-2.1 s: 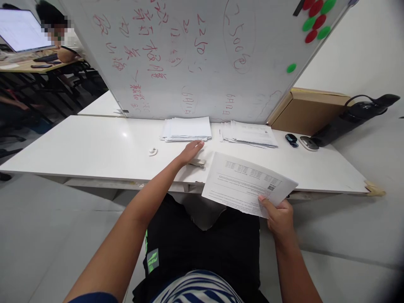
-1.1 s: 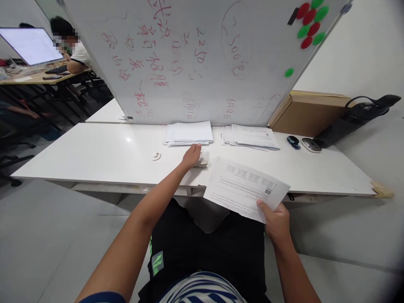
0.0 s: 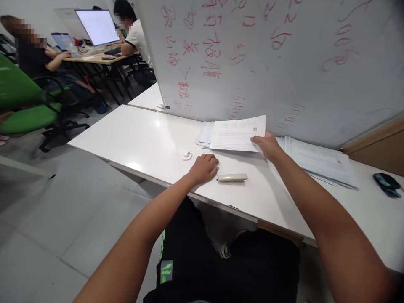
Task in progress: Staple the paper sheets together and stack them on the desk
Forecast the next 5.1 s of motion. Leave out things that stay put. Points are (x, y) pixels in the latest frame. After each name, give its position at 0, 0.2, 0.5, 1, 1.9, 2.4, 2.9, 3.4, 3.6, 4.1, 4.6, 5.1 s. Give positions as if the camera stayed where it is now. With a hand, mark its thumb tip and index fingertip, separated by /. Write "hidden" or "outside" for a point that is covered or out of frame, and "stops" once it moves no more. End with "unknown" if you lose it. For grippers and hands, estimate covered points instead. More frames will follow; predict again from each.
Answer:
printed form sheets with red stamp: (322, 162) (322, 162) (322, 162) (322, 162) (324, 161) (323, 162) (327, 156) (304, 157) (308, 158) (310, 159) (312, 164) (346, 204)
right hand: (250, 139)/(252, 132) (246, 137)/(247, 131) (245, 138)/(249, 131) (296, 164)/(299, 152) (314, 174)/(309, 167) (316, 176)/(309, 172) (320, 161)/(316, 156) (317, 169)/(311, 170) (316, 166)/(318, 169) (313, 164)/(316, 166) (325, 167)/(334, 174) outside/(386, 218)

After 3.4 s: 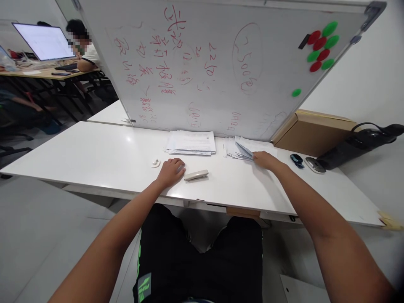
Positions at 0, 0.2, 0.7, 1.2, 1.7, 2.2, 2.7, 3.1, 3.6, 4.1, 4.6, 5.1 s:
printed form sheets with red stamp: (247, 151) (249, 151) (250, 151) (250, 154) (258, 174) (260, 211) (250, 211) (249, 214) (251, 214) (252, 215) (245, 226) (248, 190)
left hand: (184, 169)/(185, 166) (184, 169)/(185, 166) (184, 169)/(185, 166) (183, 169)/(184, 166) (183, 163)/(182, 164) (230, 193)/(218, 195) (224, 189)/(221, 194) (221, 190)/(219, 192) (222, 192)/(219, 193) (223, 193)/(220, 194) (226, 205)/(225, 200) (232, 189)/(224, 180)
right hand: (255, 157)/(253, 160) (254, 156)/(256, 157) (251, 154)/(255, 156) (257, 155)/(264, 159) (285, 180)/(277, 177) (288, 207)/(275, 201) (285, 210)/(274, 201) (287, 209)/(278, 203) (290, 209)/(281, 204) (294, 210)/(282, 206) (276, 208)/(262, 210) (261, 201)/(260, 185)

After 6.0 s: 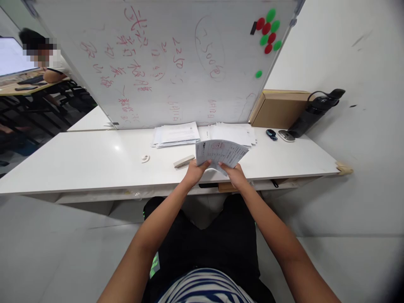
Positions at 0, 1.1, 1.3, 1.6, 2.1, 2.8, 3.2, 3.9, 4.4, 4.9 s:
printed form sheets with red stamp: (219, 155) (208, 149) (218, 153) (257, 157) (245, 173) (215, 180) stops
left hand: (212, 160)/(212, 158) (210, 161)/(207, 154) (222, 171)/(219, 164) (204, 171)/(202, 166) (190, 156)/(189, 153) (191, 155)/(193, 153) (194, 147)/(194, 149) (198, 149)/(195, 148) (200, 152)/(196, 149) (200, 151)/(198, 148)
right hand: (220, 162)/(219, 158) (229, 171)/(232, 160) (231, 173)/(229, 170) (262, 173)/(262, 170) (260, 180)/(256, 176) (230, 182)/(227, 178) stops

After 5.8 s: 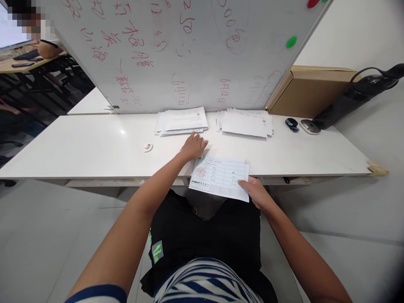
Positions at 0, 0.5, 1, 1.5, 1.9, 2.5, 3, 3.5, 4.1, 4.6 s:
printed form sheets with red stamp: (220, 178) (219, 179) (236, 179) (242, 180) (240, 178) (182, 98) (182, 109) (189, 118) stops
left hand: (206, 143)/(205, 142) (195, 130)/(201, 133) (188, 127)/(198, 132) (188, 127)/(199, 133) (189, 127)/(199, 133) (193, 131)/(197, 135) (192, 135)/(194, 141) (192, 134)/(194, 140) (200, 136)/(198, 142) (200, 138)/(199, 142)
right hand: (237, 180)/(233, 177) (237, 181)/(233, 178) (256, 184)/(251, 179) (263, 185)/(258, 180) (260, 185)/(255, 179) (204, 99)/(206, 99) (196, 109)/(196, 109) (229, 128)/(227, 118) (243, 135)/(243, 125) (247, 132)/(245, 129)

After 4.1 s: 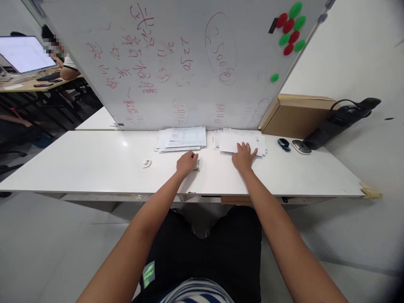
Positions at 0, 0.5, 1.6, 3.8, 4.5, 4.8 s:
paper sheets with blank white back: (241, 141) (235, 141) (237, 137) hidden (243, 180) (233, 191)
left hand: (197, 155)/(195, 160) (197, 156)/(196, 160) (197, 157)/(196, 160) (221, 148)/(223, 152) (223, 207)/(221, 193) (210, 210)/(210, 193)

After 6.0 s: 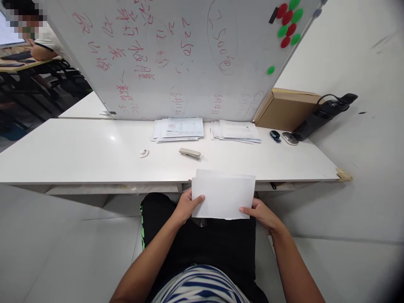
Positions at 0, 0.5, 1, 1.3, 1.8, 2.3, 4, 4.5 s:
paper sheets with blank white back: (223, 194) (220, 162) (219, 168) (224, 167) (223, 166) (202, 161) (235, 191) (222, 183)
left hand: (205, 195)/(204, 190) (188, 159)/(194, 160) (186, 161)/(184, 167) (188, 166)/(184, 177) (186, 163)/(182, 172) (187, 165)/(184, 161) (216, 187)/(216, 184) (200, 151)/(197, 156)
right hand: (241, 208)/(236, 201) (240, 166)/(238, 161) (246, 172)/(242, 168) (251, 172)/(249, 169) (249, 171)/(247, 166) (218, 165)/(221, 160) (244, 205)/(242, 207) (236, 193)/(234, 195)

